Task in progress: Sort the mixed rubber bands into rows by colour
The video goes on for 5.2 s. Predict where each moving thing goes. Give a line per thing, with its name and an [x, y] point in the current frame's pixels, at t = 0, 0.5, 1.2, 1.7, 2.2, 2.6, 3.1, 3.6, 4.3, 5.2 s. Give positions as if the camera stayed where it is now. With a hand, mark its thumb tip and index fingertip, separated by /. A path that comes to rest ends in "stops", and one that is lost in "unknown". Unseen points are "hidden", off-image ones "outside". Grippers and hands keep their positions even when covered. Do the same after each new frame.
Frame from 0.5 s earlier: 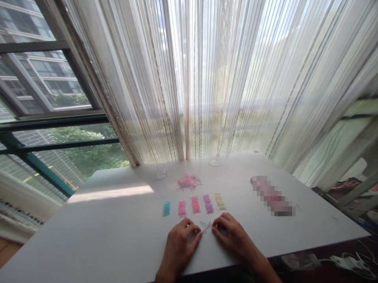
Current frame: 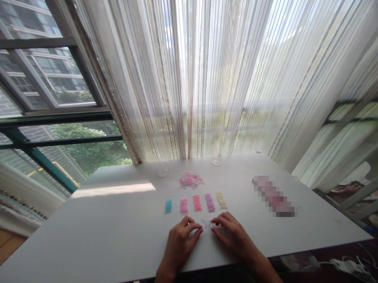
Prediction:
purple rubber band: [211, 225] [206, 227] [215, 216] [214, 214] [213, 213] [213, 213] [212, 214] hidden hidden hidden
right hand: [214, 228]/[210, 225] [209, 228]/[206, 230] [216, 217]/[213, 219] stops

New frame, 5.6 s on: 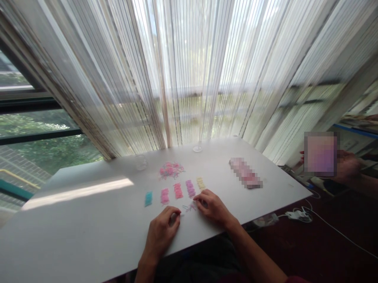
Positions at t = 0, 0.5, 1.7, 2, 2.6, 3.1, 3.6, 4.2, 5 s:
left hand: [177, 217]/[180, 215] [177, 216]/[181, 215] [178, 215]/[181, 214] [179, 213]/[182, 212] [183, 212]/[185, 211] stops
right hand: [197, 202]/[193, 202] [198, 201]/[193, 202] [193, 213]/[191, 208] [191, 214]/[188, 208] [191, 210]/[188, 211] [191, 210]/[189, 211] [192, 209]/[190, 211] [192, 208]/[191, 211] [197, 204]/[195, 206]

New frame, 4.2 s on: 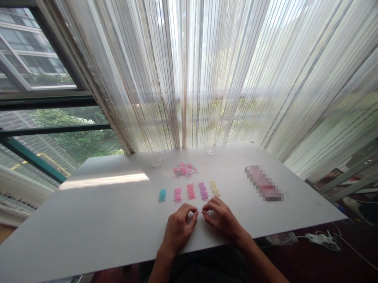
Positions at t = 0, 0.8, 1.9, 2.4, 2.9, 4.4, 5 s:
blue rubber band: hidden hidden [198, 210] [198, 209] [197, 209] [161, 199] hidden
left hand: [196, 213]/[198, 214] [195, 211]/[196, 213] [195, 211]/[197, 213] [195, 211]/[197, 211] [195, 211]/[197, 212] [158, 199]/[160, 200] [160, 201]/[162, 198]
right hand: [204, 211]/[203, 213] [209, 207]/[207, 209] [204, 210]/[201, 212] [203, 211]/[201, 210] [206, 207]/[203, 206] [204, 209]/[201, 212] [210, 202]/[206, 202]

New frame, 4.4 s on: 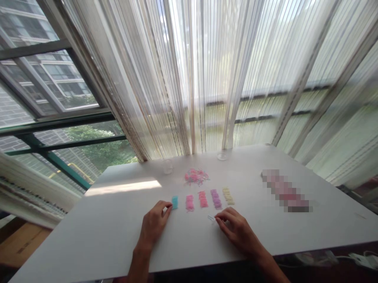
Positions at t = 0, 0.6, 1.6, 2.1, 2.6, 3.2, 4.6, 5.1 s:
blue rubber band: [210, 219] [210, 219] [199, 212] [171, 199] [173, 200] [174, 200] hidden hidden
left hand: [171, 207]/[173, 207] [173, 208]/[174, 205] [194, 212]/[196, 213] [170, 199]/[169, 198] [172, 199]/[171, 199] [172, 200]/[172, 200] [172, 209]/[172, 209] [173, 211]/[171, 207]
right hand: [218, 218]/[215, 222] [225, 211]/[220, 211] [219, 217]/[216, 216] stops

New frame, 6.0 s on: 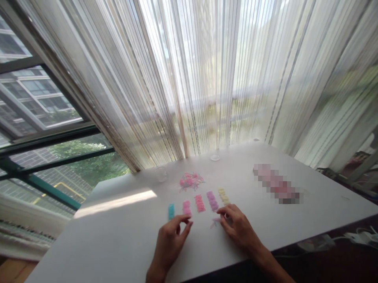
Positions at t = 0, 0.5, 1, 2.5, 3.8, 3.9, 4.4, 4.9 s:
blue rubber band: hidden hidden hidden [210, 225] [207, 226] [195, 222] [169, 213] [169, 215]
left hand: [189, 222]/[189, 219] [208, 226]/[211, 229] [211, 224]/[212, 224] [206, 228]/[208, 224] [203, 226]/[205, 227] [192, 222]/[194, 222] [168, 215]/[168, 212] [168, 216]/[168, 215]
right hand: [222, 216]/[216, 215] [220, 218]/[217, 221] [220, 216]/[217, 219] [214, 223]/[210, 226] stops

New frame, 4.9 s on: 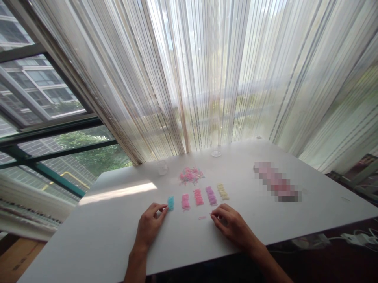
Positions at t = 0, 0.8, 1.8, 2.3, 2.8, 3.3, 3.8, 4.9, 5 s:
pink rubber band: hidden [214, 212] [209, 216] [208, 217] [208, 217] [208, 217] [188, 211] [195, 214] [195, 214]
left hand: [168, 208]/[168, 206] [195, 218]/[197, 215] [204, 218]/[206, 219] [204, 220]/[205, 218] [204, 219]/[205, 220] [203, 219]/[205, 220] [187, 214]/[188, 214] [191, 216]/[192, 215] [190, 217]/[192, 216]
right hand: [214, 216]/[211, 219] [221, 208]/[215, 207] [213, 217]/[211, 219] stops

